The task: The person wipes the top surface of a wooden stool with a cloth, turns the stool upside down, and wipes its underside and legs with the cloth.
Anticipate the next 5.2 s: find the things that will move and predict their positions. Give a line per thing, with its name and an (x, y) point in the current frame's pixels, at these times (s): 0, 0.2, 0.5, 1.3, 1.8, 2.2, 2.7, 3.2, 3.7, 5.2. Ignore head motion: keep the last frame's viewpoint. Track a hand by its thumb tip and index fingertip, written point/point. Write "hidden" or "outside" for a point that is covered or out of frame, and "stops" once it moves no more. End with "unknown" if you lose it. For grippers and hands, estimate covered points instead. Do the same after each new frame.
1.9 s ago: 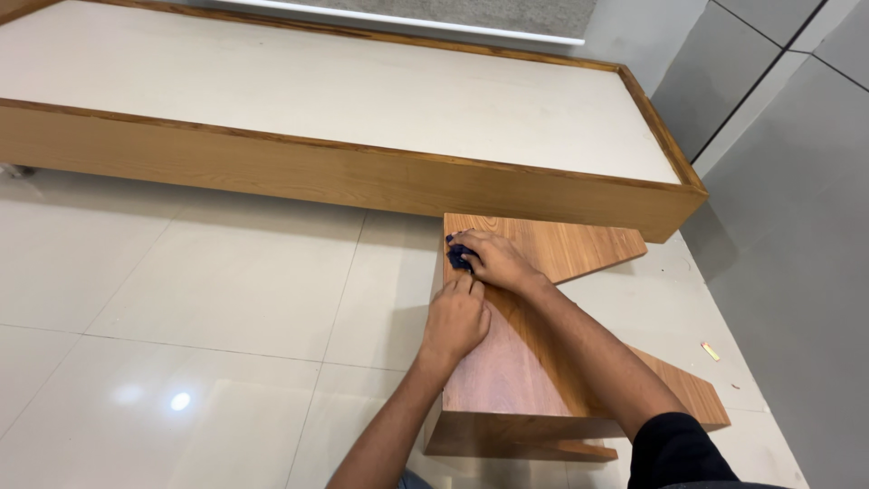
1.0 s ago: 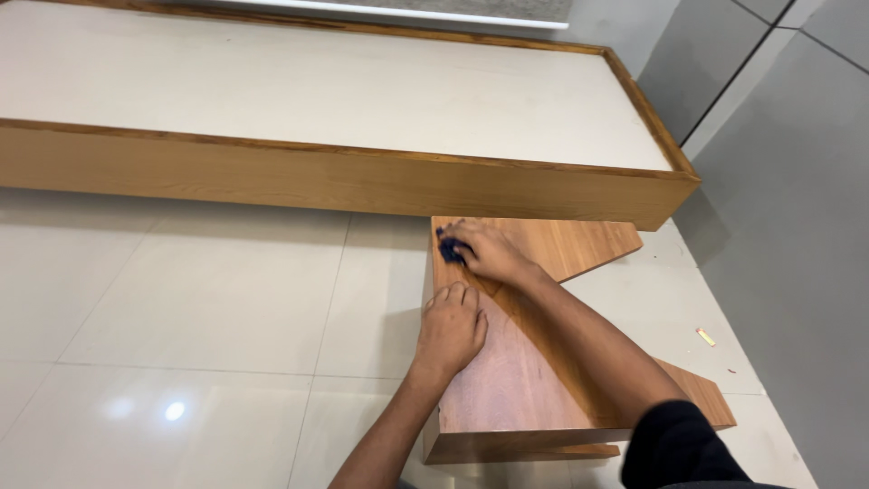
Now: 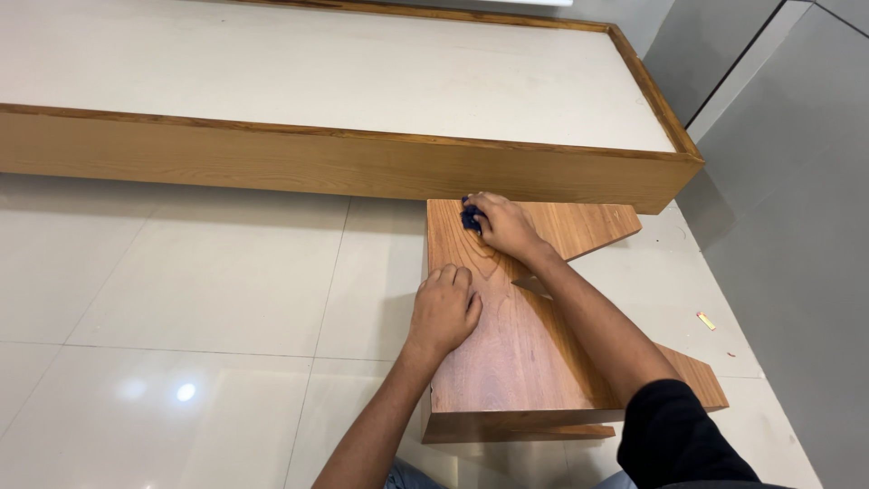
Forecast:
dark blue cloth: (471, 217) (478, 230) (493, 249) (508, 247) (503, 235) (562, 234) (568, 240) (583, 242) (606, 223) (459, 214)
left hand: (475, 296)/(465, 281) (476, 296)/(465, 283) (474, 297)/(464, 281) (474, 297)/(465, 275) (474, 298)/(465, 276) (482, 273)/(464, 251) (478, 261)/(471, 233) (477, 259)/(469, 233) (480, 261)/(472, 233) (478, 257)/(466, 212)
right hand: (478, 217)/(469, 203) (486, 229)/(476, 213) (498, 250)/(488, 234) (515, 249)/(505, 233) (516, 237)/(507, 222) (570, 239)/(565, 224) (573, 240)/(565, 223) (595, 239)/(588, 224) (612, 224)/(609, 208) (468, 226)/(459, 226)

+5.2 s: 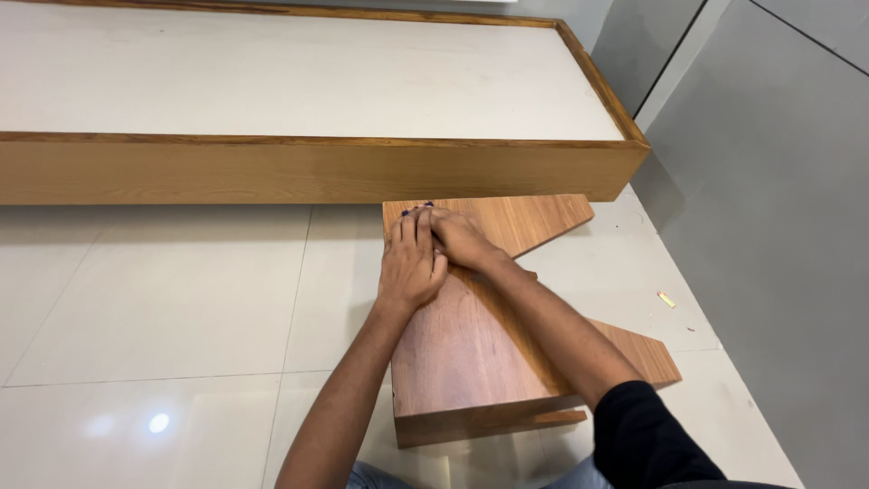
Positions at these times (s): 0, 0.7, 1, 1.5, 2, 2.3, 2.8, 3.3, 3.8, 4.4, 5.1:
wooden stool: (489, 318) (491, 336) (496, 344) (496, 330) (491, 325) (484, 322) (480, 313) (433, 303) (415, 314) (428, 312) (453, 309)
dark blue cloth: (420, 211) (664, 359) (670, 393) (616, 412) (578, 423) (586, 414) (598, 405) (588, 389) (574, 331) (589, 334) (605, 302)
left hand: (439, 254)/(424, 208) (612, 415)/(602, 317) (626, 412)/(650, 352) (647, 418)/(658, 344) (640, 409)/(651, 343) (635, 403)/(648, 340) (634, 388)/(648, 319) (550, 373)/(540, 272) (478, 378)/(453, 288) (469, 381)/(436, 290) (425, 370)/(383, 303)
right hand: (430, 222)/(420, 223) (672, 354)/(673, 332) (681, 379)/(663, 361) (620, 388)/(622, 396) (577, 399)/(583, 410) (569, 404)/(590, 415) (586, 396)/(604, 404) (610, 366)/(590, 356) (597, 343)/(585, 325) (603, 338)/(599, 332) (608, 305)/(608, 301)

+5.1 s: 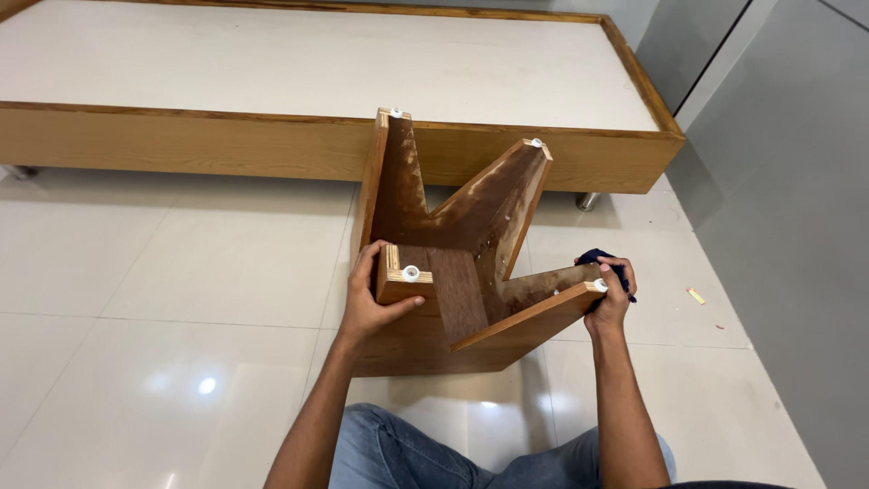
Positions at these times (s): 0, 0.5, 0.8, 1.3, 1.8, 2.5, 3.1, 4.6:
wooden stool: (456, 261) (459, 259) (459, 258) (457, 255) (447, 255) (455, 236) (456, 239) (456, 227)
dark blue cloth: (599, 264) (602, 255) (599, 256) (596, 252) (564, 282) (429, 318) (440, 326) (430, 312)
left hand: (422, 300)/(391, 242) (410, 302)/(384, 253) (405, 299)/(382, 254) (403, 301)/(380, 258) (393, 253)/(389, 242) (394, 255)/(398, 243) (403, 247)/(400, 245) (366, 264)/(379, 247)
right hand: (601, 265)/(602, 262) (601, 259)/(600, 253) (598, 262)/(597, 254) (594, 261)/(591, 251) (574, 293)/(577, 258) (443, 300)/(436, 292) (449, 331)/(445, 299) (440, 295)/(434, 286)

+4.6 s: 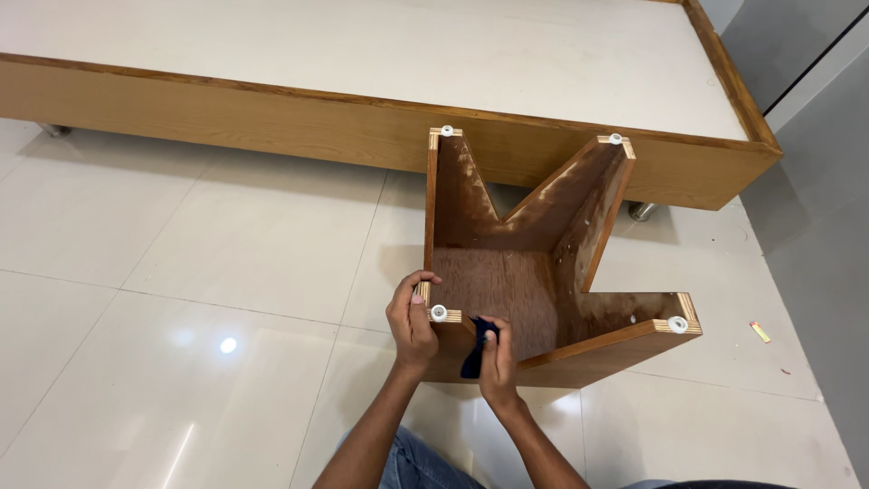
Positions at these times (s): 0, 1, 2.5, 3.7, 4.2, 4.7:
wooden stool: (523, 264) (513, 267) (522, 268) (516, 273) (527, 272) (547, 271)
dark blue cloth: (477, 348) (447, 313) (424, 284) (496, 321) (495, 351) (483, 359)
left hand: (417, 296)/(431, 275) (410, 295)/(426, 275) (407, 297)/(406, 266) (502, 322)/(482, 318) (489, 314)/(462, 330) (490, 313)/(472, 320)
right hand: (490, 332)/(482, 318) (449, 301)/(446, 291) (411, 283)/(411, 269) (485, 307)/(478, 297) (487, 334)/(482, 328) (486, 335)/(475, 331)

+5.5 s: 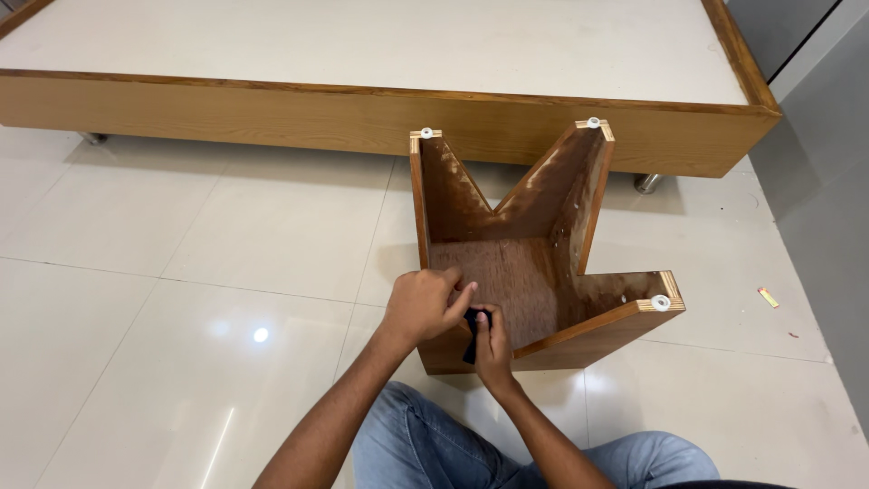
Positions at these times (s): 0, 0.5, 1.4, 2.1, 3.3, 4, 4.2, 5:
dark blue cloth: (474, 331) (476, 336) (488, 356) (487, 356) (594, 303) (594, 299) (601, 315) (591, 337)
left hand: (470, 285)/(454, 291) (470, 284)/(454, 288) (468, 287)/(450, 288) (467, 287)/(452, 285) (506, 334)/(500, 328) (595, 332)/(586, 292) (608, 331)/(598, 293) (589, 341)/(580, 310)
right hand: (482, 315)/(473, 309) (486, 321)/(474, 313) (499, 353)/(496, 334) (495, 358)/(499, 336) (574, 325)/(569, 309) (585, 327)/(588, 306) (594, 328)/(618, 316) (665, 318)/(669, 297)

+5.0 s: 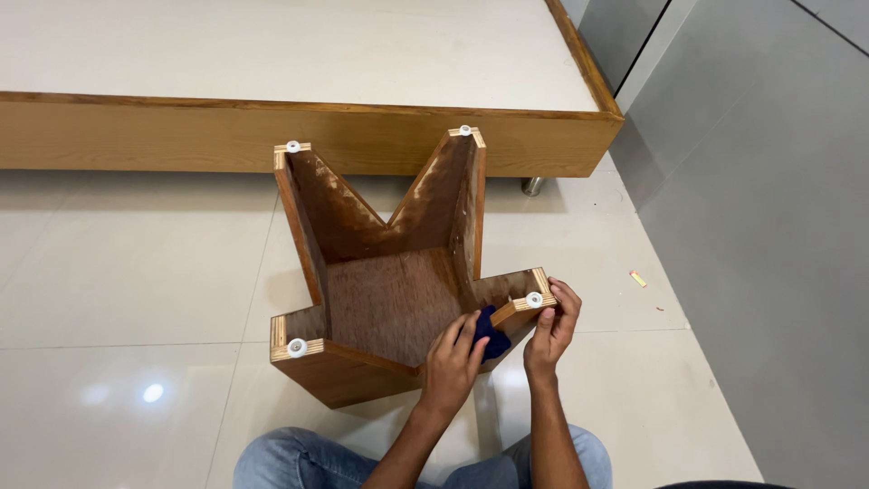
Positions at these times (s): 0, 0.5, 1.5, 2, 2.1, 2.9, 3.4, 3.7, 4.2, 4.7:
dark blue cloth: (490, 334) (514, 316) (472, 340) (453, 349) (444, 353) (430, 354) (456, 341) (459, 341) (460, 346) (496, 319)
left hand: (489, 338)/(478, 308) (512, 325)/(500, 294) (474, 342)/(461, 322) (454, 361)/(445, 332) (447, 364)/(439, 335) (426, 368)/(428, 347) (456, 349)/(452, 331) (459, 348)/(455, 328) (459, 355)/(450, 329) (492, 334)/(487, 310)

